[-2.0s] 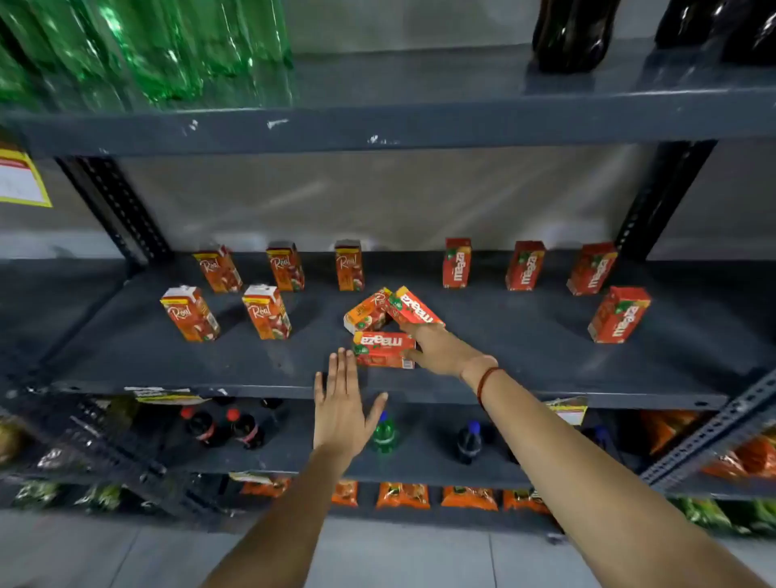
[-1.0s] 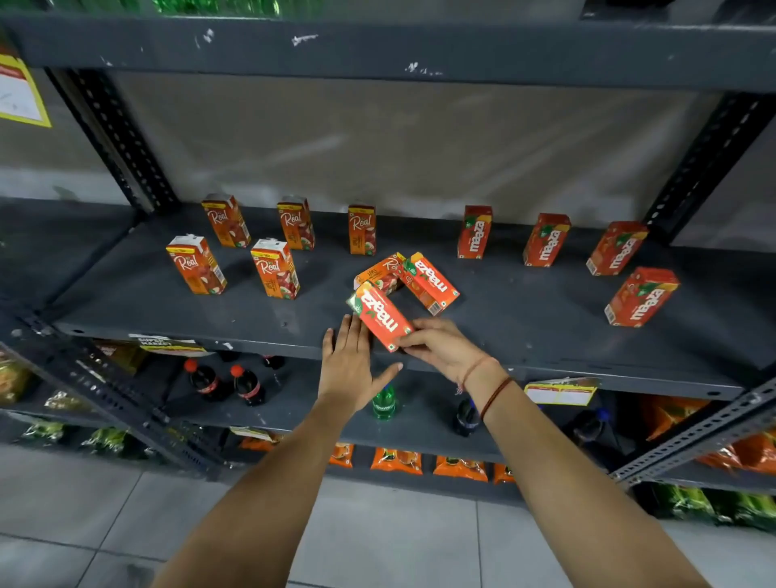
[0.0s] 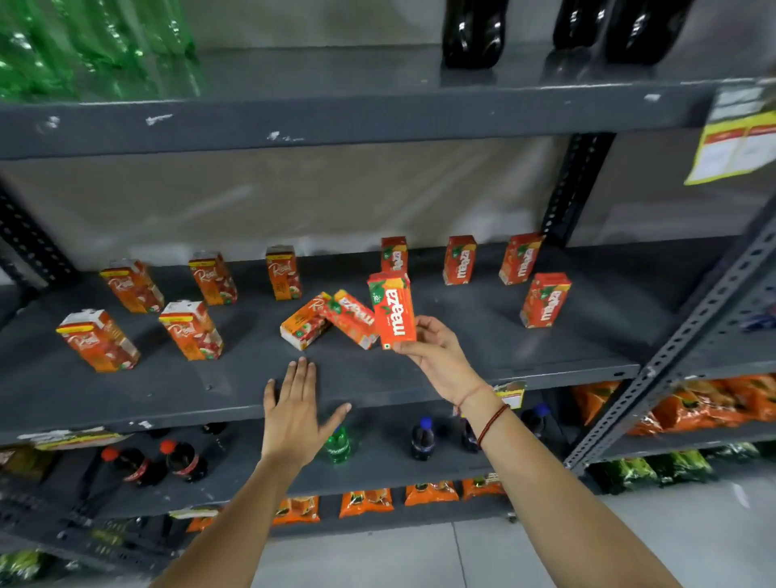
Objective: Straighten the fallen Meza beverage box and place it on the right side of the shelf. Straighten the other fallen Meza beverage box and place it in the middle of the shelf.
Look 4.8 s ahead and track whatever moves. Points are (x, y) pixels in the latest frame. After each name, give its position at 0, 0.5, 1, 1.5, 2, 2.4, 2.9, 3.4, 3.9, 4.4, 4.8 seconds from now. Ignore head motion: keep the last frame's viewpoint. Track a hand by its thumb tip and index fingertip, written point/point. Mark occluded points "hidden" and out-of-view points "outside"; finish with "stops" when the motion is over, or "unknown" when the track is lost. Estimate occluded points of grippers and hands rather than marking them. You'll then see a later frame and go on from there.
red Maaza juice box: (393, 309) (467, 299) (479, 305) stops
red Maaza juice box: (353, 319) (353, 319) (353, 319) (353, 319) (354, 318) (352, 322) (364, 319) (379, 331) (395, 321) (405, 307) (410, 306)
left hand: (347, 401)/(309, 365) (388, 388)/(347, 370) (387, 391)/(347, 368) (387, 393)/(352, 353) (378, 396)/(339, 349) stops
right hand: (393, 349)/(404, 326) (467, 327)/(482, 308) (467, 331)/(481, 325) (482, 333)/(486, 338) (360, 339)/(377, 313) (345, 351)/(363, 338) (362, 351)/(371, 339) (376, 361)/(382, 349) (386, 356)/(396, 338) (399, 334)/(415, 319) (401, 336)/(410, 314)

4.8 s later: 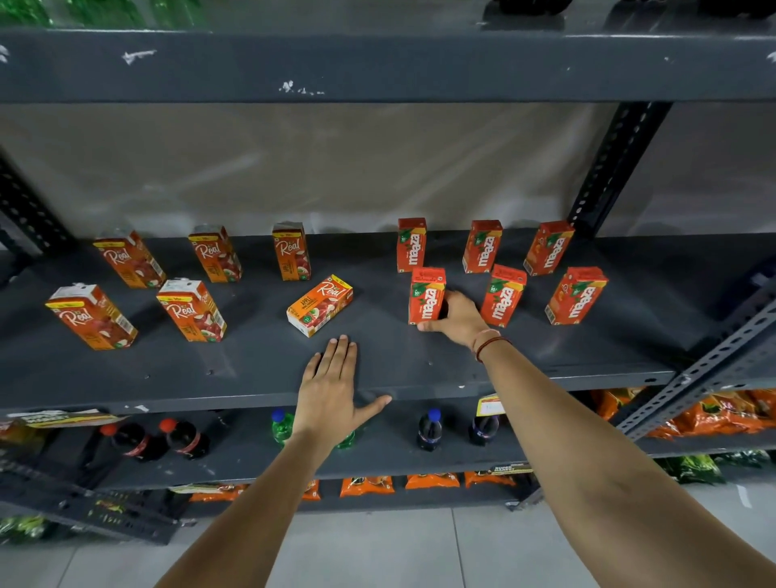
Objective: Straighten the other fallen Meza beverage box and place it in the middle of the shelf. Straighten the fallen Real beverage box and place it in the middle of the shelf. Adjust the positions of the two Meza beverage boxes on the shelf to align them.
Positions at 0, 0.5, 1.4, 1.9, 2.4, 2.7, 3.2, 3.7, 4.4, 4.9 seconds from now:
orange Real juice box: (320, 304) (320, 304) (304, 299) (301, 298) (290, 301) (278, 307) (288, 302) (288, 308) stops
left hand: (389, 390)/(349, 343) (328, 397)/(311, 348) (292, 398)/(267, 347) (293, 396)/(267, 350) (294, 396)/(267, 352) (294, 396)/(267, 349) (295, 396)/(268, 347) (293, 397)/(268, 346) (326, 359)/(309, 335) (442, 323)/(402, 310)
right hand: (416, 327)/(425, 303) (371, 325)/(377, 327) (283, 316)/(308, 312) (279, 303)/(316, 296) (278, 320)/(294, 315) (268, 331)/(283, 320) (277, 327)/(299, 306) (289, 335)/(303, 320) (397, 340)/(400, 340) (465, 309)/(510, 315)

